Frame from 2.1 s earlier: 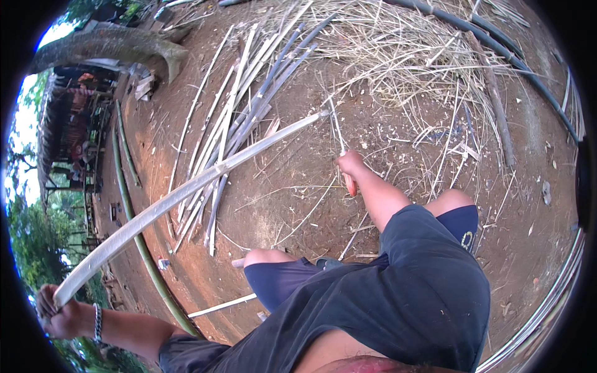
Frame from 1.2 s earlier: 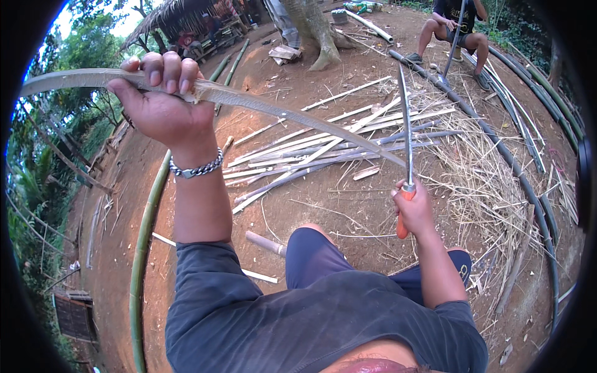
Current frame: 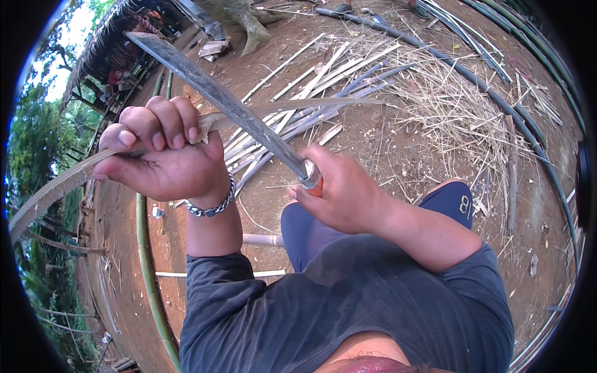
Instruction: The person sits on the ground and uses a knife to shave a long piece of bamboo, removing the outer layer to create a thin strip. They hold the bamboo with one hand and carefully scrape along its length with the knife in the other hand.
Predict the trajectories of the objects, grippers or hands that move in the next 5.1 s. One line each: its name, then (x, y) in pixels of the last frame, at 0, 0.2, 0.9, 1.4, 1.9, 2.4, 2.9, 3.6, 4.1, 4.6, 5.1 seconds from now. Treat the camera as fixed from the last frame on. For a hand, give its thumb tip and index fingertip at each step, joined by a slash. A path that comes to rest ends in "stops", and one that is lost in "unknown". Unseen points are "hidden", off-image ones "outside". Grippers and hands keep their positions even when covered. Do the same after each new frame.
long split bamboo strip: (250, 111) (259, 108) (271, 111) (260, 124) (267, 120) (268, 117) (270, 126) (260, 141) (272, 136) (260, 145) (267, 139)
machete with orange handle: (244, 119) (257, 127) (255, 119) (332, 128) (310, 114) (328, 117) (334, 116) (272, 117) (239, 133) (292, 138) (293, 138)
left hand: (93, 184)/(134, 140) (94, 180)/(132, 136) (94, 194)/(137, 148) (99, 199)/(133, 160) (94, 196)/(132, 159) (92, 198)/(127, 163) (99, 213)/(138, 181) (110, 227)/(153, 193) (114, 233)/(154, 200) (113, 236)/(152, 207) (109, 236)/(148, 201)
right hand: (296, 191)/(304, 165) (313, 196)/(324, 178) (302, 195)/(315, 169) (346, 184)/(357, 173) (348, 177)/(353, 161) (360, 168)/(362, 160) (366, 164)/(367, 157) (322, 192)/(327, 172) (309, 201)/(312, 177) (344, 203)/(346, 186) (353, 192)/(354, 179)

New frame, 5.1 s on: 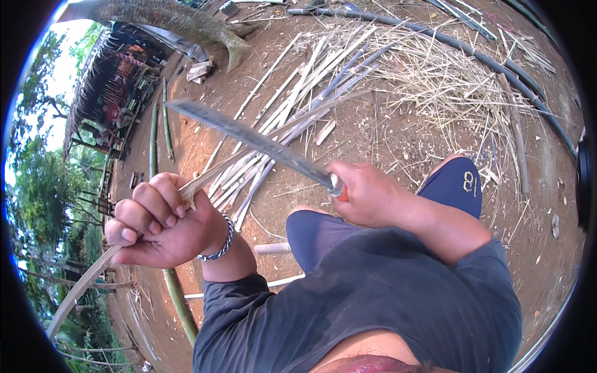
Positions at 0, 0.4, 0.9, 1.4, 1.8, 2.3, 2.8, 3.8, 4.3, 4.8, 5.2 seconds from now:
long split bamboo strip: (227, 163) (230, 157) (231, 158) (236, 153) (231, 155) (206, 166) (222, 156) (219, 168) (233, 160) (199, 178) (201, 175)
machete with orange handle: (271, 149) (331, 124) (333, 120) (364, 114) (373, 117) (234, 129) (192, 156) (313, 134) (366, 127) (304, 140) (322, 139)
left hand: (113, 269)/(134, 237) (110, 262)/(133, 235) (111, 265)/(134, 236) (111, 264)/(134, 237) (111, 258)/(131, 230) (111, 252)/(126, 218) (118, 252)/(134, 217) (121, 260)/(138, 223) (115, 259)/(135, 230) (41, 259)/(55, 262) (36, 262)/(53, 263)
right hand: (340, 190)/(340, 177) (363, 167)/(363, 159) (366, 157)/(367, 150) (380, 146)/(383, 142) (381, 142)/(386, 140) (283, 191)/(289, 170) (258, 208)/(261, 183) (346, 182)/(349, 167) (379, 157)/(382, 153) (341, 182)/(343, 174) (353, 174)/(354, 170)

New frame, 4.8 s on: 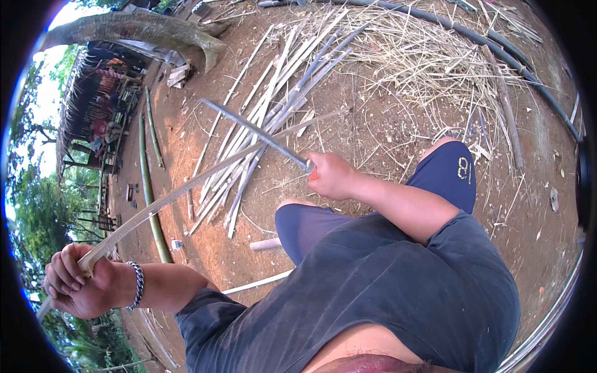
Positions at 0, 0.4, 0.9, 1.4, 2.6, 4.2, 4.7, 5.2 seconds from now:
long split bamboo strip: (168, 199) (172, 194) (176, 194) (174, 201) (178, 201) hidden hidden (208, 175)
machete with orange handle: (271, 141) (291, 135) (292, 135) (269, 139) (313, 133) (336, 120) (358, 120) (365, 126)
left hand: (50, 294)/(61, 294) (46, 297)/(60, 296) (47, 294)/(63, 300) (52, 297)/(67, 305) (57, 294)/(73, 301) unknown
right hand: (313, 179)/(315, 170) (327, 168)/(328, 163) (329, 166)/(330, 159) (314, 175)/(311, 162) (335, 162)/(337, 158) (355, 140)/(356, 135) (369, 138)/(371, 136) (373, 142)/(375, 140)

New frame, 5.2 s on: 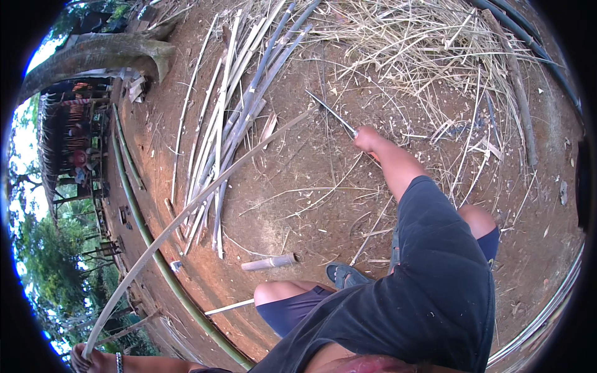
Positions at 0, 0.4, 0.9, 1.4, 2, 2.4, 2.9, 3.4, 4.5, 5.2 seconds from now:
long split bamboo strip: (173, 227) (163, 249) (149, 291) (156, 279) (163, 251) (141, 250) (144, 291) (34, 248) (200, 273) (150, 302)
machete with orange handle: (342, 123) (313, 133) (190, 232) (281, 157) (339, 124) (342, 129) (344, 120) (265, 161) (184, 224) (186, 246)
right hand: (355, 142)/(357, 139) (327, 156)/(331, 152) (246, 255)/(244, 244) (314, 187)/(316, 180) (352, 146)/(354, 145) (342, 148)/(346, 149) (352, 149)/(355, 147) (279, 211)/(299, 196) (189, 239)/(212, 246) (171, 237)/(194, 248)

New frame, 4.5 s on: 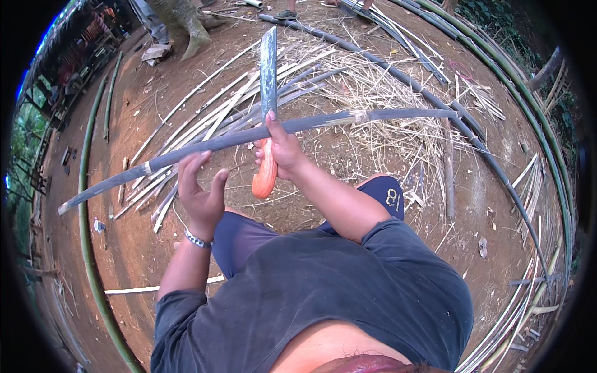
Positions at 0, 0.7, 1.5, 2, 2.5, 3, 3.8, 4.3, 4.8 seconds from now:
long split bamboo strip: (261, 132) (171, 149) (130, 151) (172, 127) (171, 141) (186, 147) (209, 139) (202, 147) (217, 140)
machete with orange handle: (269, 107) (247, 124) (309, 170) (260, 139) (235, 139) (238, 146) (273, 146) (223, 154) (276, 146)
left hand: (225, 171)/(205, 150) (108, 181)/(108, 156) (75, 164)/(94, 146) (100, 148)/(135, 119) (86, 184)/(125, 142) (93, 199)/(132, 154) (115, 189)/(156, 148) (109, 200)/(149, 156) (123, 185)/(166, 140)
right hand: (272, 112)/(259, 136) (254, 109)/(241, 134) (303, 188)/(305, 188) (266, 177)/(273, 170) (256, 181)/(261, 170) (271, 182)/(271, 175) (292, 181)/(294, 174) (266, 188)/(264, 177) (294, 183)/(294, 179)

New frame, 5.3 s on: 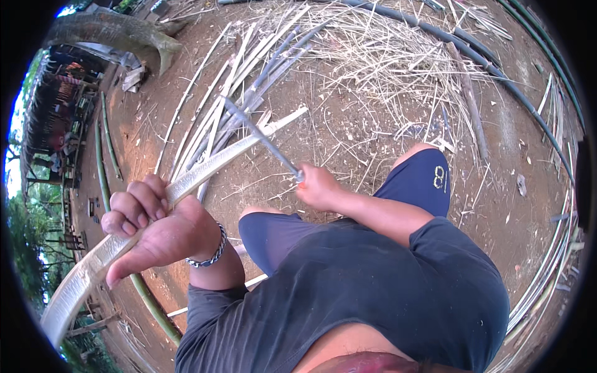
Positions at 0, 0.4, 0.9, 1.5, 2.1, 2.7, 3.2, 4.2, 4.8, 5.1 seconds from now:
long split bamboo strip: (182, 188) (183, 182) (179, 188) (184, 197) (183, 194) (188, 197) (186, 196) (156, 173) (156, 186) (157, 189)
machete with orange handle: (271, 146) (273, 131) (238, 157) (278, 137) (261, 140) (279, 136) (272, 134) (247, 133) (250, 144) (261, 147)
left hand: (116, 300)/(135, 232) (113, 288)/(132, 220) (112, 292)/(129, 227) (122, 303)/(136, 241) (119, 301)/(133, 234) (124, 304)/(138, 239) (121, 304)/(135, 239) (67, 259)/(86, 211) (74, 272)/(92, 228) (82, 279)/(97, 232)
right hand: (301, 188)/(301, 182) (303, 175)/(300, 165) (285, 187)/(278, 174) (297, 171)/(296, 164) (292, 174)/(290, 163) (298, 170)/(296, 163) (297, 167)/(297, 161) (279, 168)/(278, 157) (283, 173)/(283, 165) (293, 180)/(294, 175)

